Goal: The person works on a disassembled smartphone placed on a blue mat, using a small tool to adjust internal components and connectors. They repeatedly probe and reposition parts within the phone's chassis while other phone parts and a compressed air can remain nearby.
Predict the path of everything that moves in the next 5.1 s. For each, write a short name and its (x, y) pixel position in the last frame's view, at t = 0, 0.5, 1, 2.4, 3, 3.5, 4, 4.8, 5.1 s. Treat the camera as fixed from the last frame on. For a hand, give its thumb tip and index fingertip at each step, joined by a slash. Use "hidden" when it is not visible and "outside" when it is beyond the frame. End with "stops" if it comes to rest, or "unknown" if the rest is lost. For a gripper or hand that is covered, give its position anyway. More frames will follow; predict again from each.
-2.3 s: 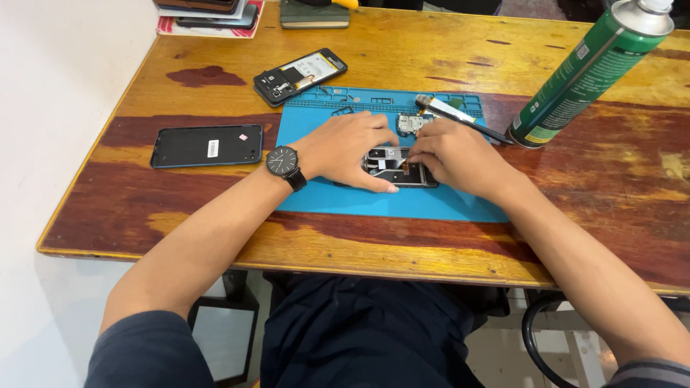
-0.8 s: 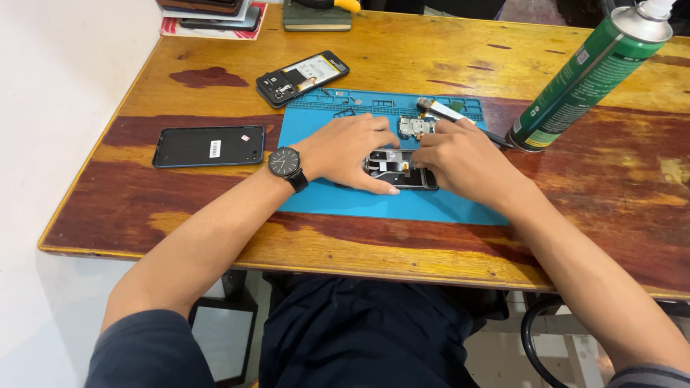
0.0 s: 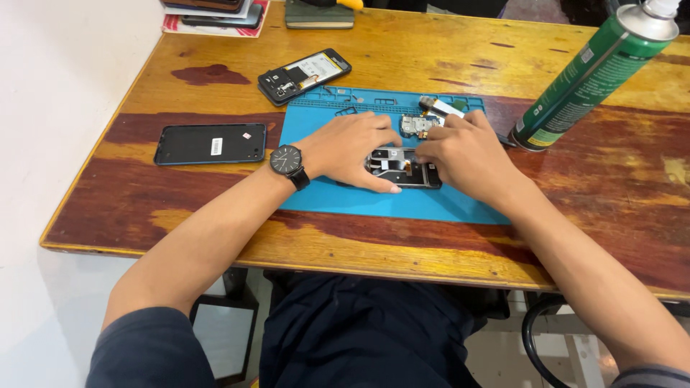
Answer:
right hand: (431, 161)/(424, 159) (433, 157)/(424, 155) (435, 166)/(422, 165) (434, 168)/(420, 168) (432, 161)/(404, 150) (426, 160)/(414, 154) (425, 166)/(417, 162) (424, 161)/(416, 157) (420, 157)/(412, 152)

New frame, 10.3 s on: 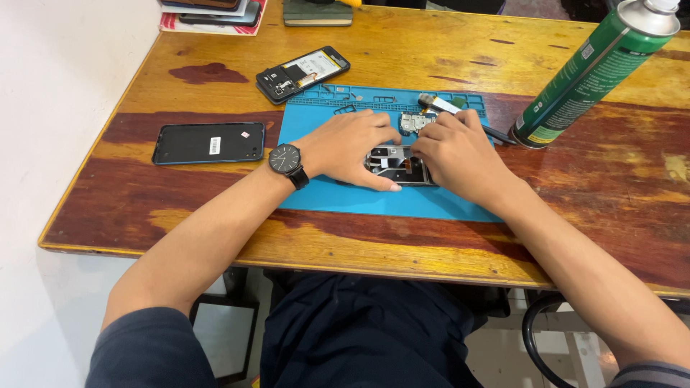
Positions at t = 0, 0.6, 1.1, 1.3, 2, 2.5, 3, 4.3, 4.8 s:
right hand: (421, 156)/(418, 153) (426, 156)/(418, 154) (435, 160)/(421, 161) (433, 158)/(425, 157) (424, 156)/(425, 155) (419, 157)/(423, 157) (416, 161)/(422, 159) (433, 159)/(423, 156) (427, 154)/(421, 152)

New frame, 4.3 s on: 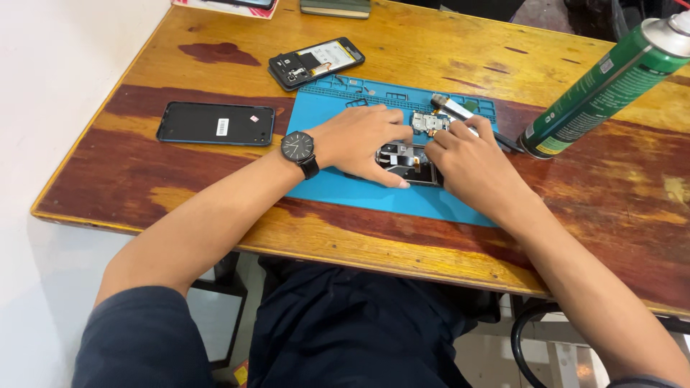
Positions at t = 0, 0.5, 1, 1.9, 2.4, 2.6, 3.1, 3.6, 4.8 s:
left hand: (402, 188)/(400, 145) (400, 189)/(400, 146) (401, 189)/(403, 142) (401, 189)/(402, 144) (400, 189)/(403, 141) (399, 189)/(400, 143) (401, 188)/(402, 142) (420, 190)/(434, 154) (418, 187)/(425, 161)
right hand: (447, 161)/(436, 157) (441, 155)/(435, 153) (440, 161)/(435, 162) (442, 163)/(433, 159) (435, 160)/(436, 161) (436, 159)/(436, 161) (439, 148)/(434, 146) (470, 115)/(469, 112) (449, 148)/(442, 142)

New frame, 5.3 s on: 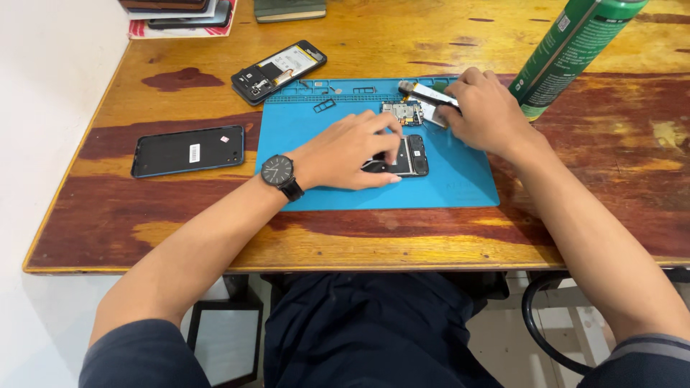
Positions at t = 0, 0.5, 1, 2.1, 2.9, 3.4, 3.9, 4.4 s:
black cleaning brush: (444, 102) (425, 117) (417, 145) (426, 125) (402, 138) (413, 141) (420, 133) (415, 133)
disassembled phone chassis: (379, 160) (353, 157) stops
left hand: (393, 182)/(384, 162) (365, 182)/(370, 131) (364, 181)/(369, 132) (367, 180)/(361, 145) (364, 180)/(369, 125) (366, 181)/(368, 135) (367, 180)/(375, 155) (365, 180)/(374, 157)
right hand: (442, 111)/(449, 92) (428, 126)/(432, 117) (413, 154)/(435, 150) (422, 133)/(442, 127) (410, 150)/(390, 134) (417, 151)/(395, 134) (419, 124)/(442, 129) (412, 131)/(434, 138)

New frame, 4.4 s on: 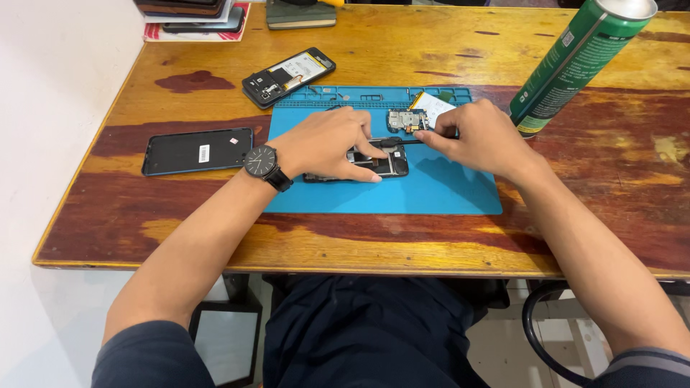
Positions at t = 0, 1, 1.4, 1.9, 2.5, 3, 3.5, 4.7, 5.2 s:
black cleaning brush: (424, 140) (427, 150) (427, 152) (459, 114) (442, 118) stops
tiny metal tool: hidden hidden hidden (439, 138) (440, 141) (394, 156) (387, 145) (387, 137) (389, 146)
left hand: (373, 184)/(381, 162) (372, 183)/(370, 149) (372, 184)/(371, 150) (375, 183)/(375, 151) (376, 188)/(378, 158) (374, 189)/(378, 143) (371, 191)/(377, 143) (371, 191)/(381, 133) (371, 191)/(381, 133)
right hand: (420, 137)/(442, 145) (411, 156)/(447, 155) (417, 157)/(458, 156) (436, 115)/(454, 120) (442, 148)/(442, 135) (403, 160)/(399, 154) (393, 144)/(392, 140) (395, 140)/(395, 137) (394, 146)/(394, 144)

